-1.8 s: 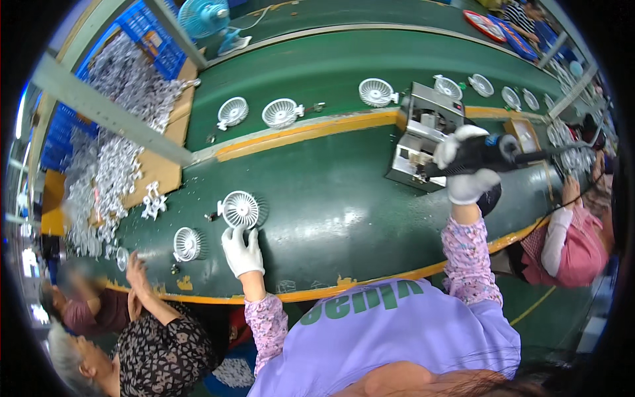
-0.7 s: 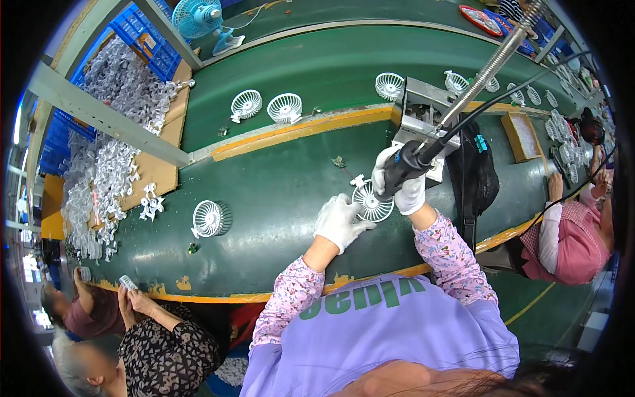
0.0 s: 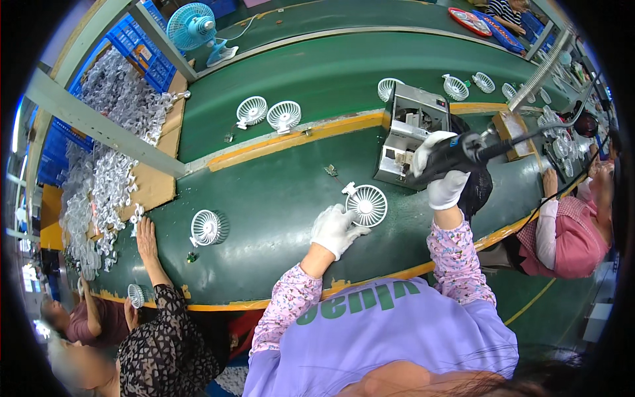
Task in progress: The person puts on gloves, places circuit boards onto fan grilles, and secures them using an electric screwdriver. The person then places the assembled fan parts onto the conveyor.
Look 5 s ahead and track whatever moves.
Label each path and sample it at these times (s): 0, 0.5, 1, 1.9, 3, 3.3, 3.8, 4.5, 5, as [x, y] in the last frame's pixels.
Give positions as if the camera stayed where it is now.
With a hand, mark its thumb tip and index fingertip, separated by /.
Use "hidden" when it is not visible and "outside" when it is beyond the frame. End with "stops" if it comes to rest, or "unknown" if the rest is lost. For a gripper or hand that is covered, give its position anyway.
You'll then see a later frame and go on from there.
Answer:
black electric screwdriver: [454, 156] [380, 191] [458, 165] [402, 172] [424, 165] [376, 184] [409, 171] [381, 149] [383, 148]
white round fan grille: [366, 205] [358, 209] [242, 165] [231, 126] stops
white round fan grille: [205, 227] [205, 227] [205, 227] [362, 201] [360, 202] [353, 206] [310, 190] [147, 165] [147, 165]
left hand: [368, 232]/[353, 223] [368, 229]/[355, 219] [255, 200]/[237, 199] [364, 228]/[360, 219] [363, 227]/[351, 218] [364, 227]/[353, 215] [328, 205]/[315, 199] [332, 175]/[324, 163] [335, 179]/[328, 165]
right hand: [461, 186]/[429, 139] [379, 216]/[353, 188] [481, 195]/[431, 141] [402, 197]/[376, 160] [436, 189]/[396, 153] [375, 216]/[351, 178] [400, 195]/[381, 156] [339, 182]/[344, 183] [339, 179]/[346, 181]

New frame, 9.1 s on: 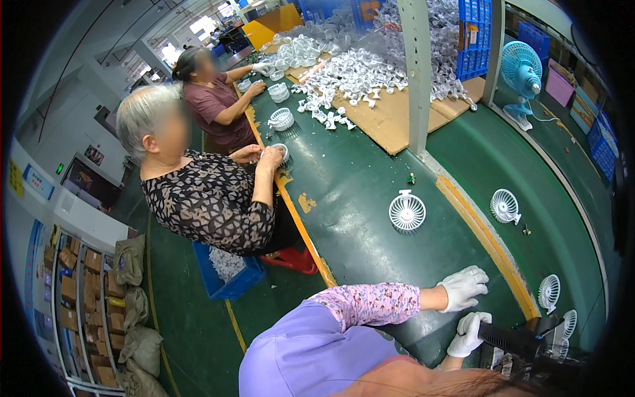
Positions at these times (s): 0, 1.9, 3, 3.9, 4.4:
black electric screwdriver: [509, 338] [509, 343] [517, 331] stops
white round fan grille: [407, 211] [407, 211] [407, 211] [431, 225] [461, 289]
white round fan grille: [280, 153] [280, 153] [280, 153] [380, 220] [407, 291]
left hand: [472, 304]/[483, 292] [471, 305]/[483, 294] [474, 301]/[484, 290] [433, 226]/[430, 204] [456, 301]/[475, 270]
right hand: [477, 313]/[475, 320] [476, 316]/[473, 324] [484, 307]/[480, 313] stops

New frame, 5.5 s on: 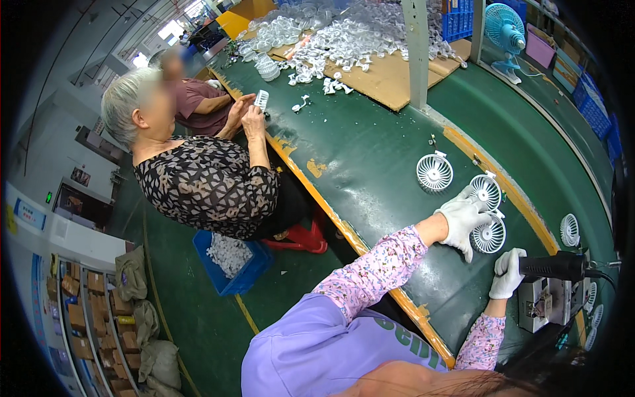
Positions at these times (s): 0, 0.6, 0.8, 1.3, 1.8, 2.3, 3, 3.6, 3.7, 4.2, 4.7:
black electric screwdriver: [551, 266] [550, 266] [552, 270] [567, 331] [576, 325] [545, 324] [541, 325] [557, 327] [544, 327] [532, 315] [565, 329]
white round fan grille: [487, 234] [486, 233] [490, 239] [499, 274] [506, 313] [505, 311] [507, 312] [503, 317] [503, 318] [504, 318] [490, 338]
white round fan grille: [484, 193] [483, 193] [485, 199] [495, 232] [507, 269] [506, 267] [505, 269] [503, 273] [504, 274] [504, 273] [499, 296]
left hand: [467, 260]/[491, 222] [468, 251]/[480, 227] [472, 256]/[478, 234] [470, 284]/[480, 265] [478, 319]/[485, 299] [475, 318]/[483, 298] [475, 319]/[482, 300] [470, 322]/[483, 304] [472, 323]/[485, 305] [472, 322]/[487, 303] [454, 336]/[471, 321]
right hand: [514, 248]/[512, 257] [514, 249]/[511, 255] [514, 252]/[513, 260] [555, 314]/[570, 295] [570, 301]/[578, 302] [532, 303]/[545, 303] [528, 304]/[542, 304] [543, 301]/[557, 302] [528, 303]/[544, 302] [512, 298]/[527, 294] [556, 301]/[567, 303]

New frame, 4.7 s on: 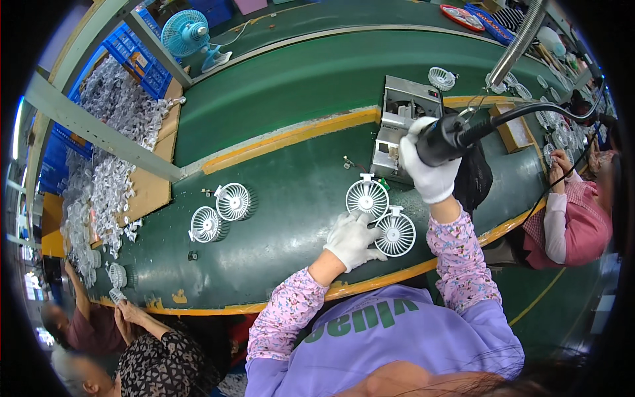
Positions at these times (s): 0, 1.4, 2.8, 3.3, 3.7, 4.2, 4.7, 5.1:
black electric screwdriver: [440, 141] [437, 137] [419, 188] [420, 182] [459, 149] [439, 149] [401, 179] [429, 160]
white round fan grille: [394, 234] [399, 242] [290, 101] stops
white round fan grille: [367, 199] [377, 204] [246, 124] stops
white round fan grille: [233, 201] [233, 201] [229, 200] [269, 170] [345, 191] [359, 201] [364, 206] [369, 209]
white round fan grille: [206, 224] [206, 224] [206, 224] [236, 200] [298, 182] [319, 183] [326, 186] [331, 188]
left hand: [382, 258]/[379, 235] [385, 264]/[385, 241] [254, 190]/[243, 187] [293, 191]/[269, 185] [348, 219]/[332, 192] [356, 228]/[346, 209] unknown
right hand: [399, 146]/[409, 132] [394, 145]/[403, 131] [389, 192]/[396, 176] [392, 190]/[398, 172] [424, 143]/[433, 132] [394, 158]/[405, 142] [362, 186]/[371, 173] [383, 172]/[392, 155]

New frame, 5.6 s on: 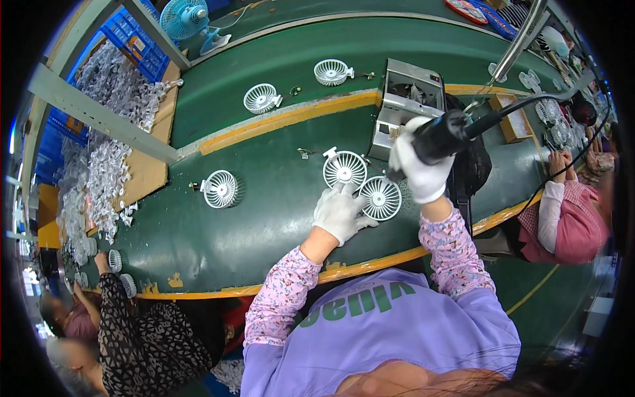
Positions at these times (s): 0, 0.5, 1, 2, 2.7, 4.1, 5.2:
black electric screwdriver: [439, 138] [398, 164] [457, 116] [418, 149] [451, 108] [462, 138] [415, 153]
white round fan grille: [380, 198] [377, 201] [396, 221] [390, 219] [425, 231] [278, 101] [278, 101]
white round fan grille: [344, 171] [346, 170] [371, 186] [367, 185] [386, 191] [236, 110] [236, 110]
white round fan grille: [220, 189] [220, 189] [220, 189] [220, 189] [220, 189] [220, 189] [365, 188]
white round fan grille: hidden hidden hidden hidden [202, 222] [202, 222] [325, 168]
left hand: [373, 224]/[363, 207] [377, 225]/[366, 202] [378, 247]/[375, 224] [380, 246]/[376, 224] [377, 251]/[379, 228] [264, 169]/[244, 157] [356, 215]/[350, 186]
right hand: [391, 146]/[403, 131] [362, 177]/[368, 166] [415, 111]/[427, 102] [382, 155]/[391, 140] [415, 108]/[426, 100] [416, 135]/[430, 119] [376, 161]/[386, 147]

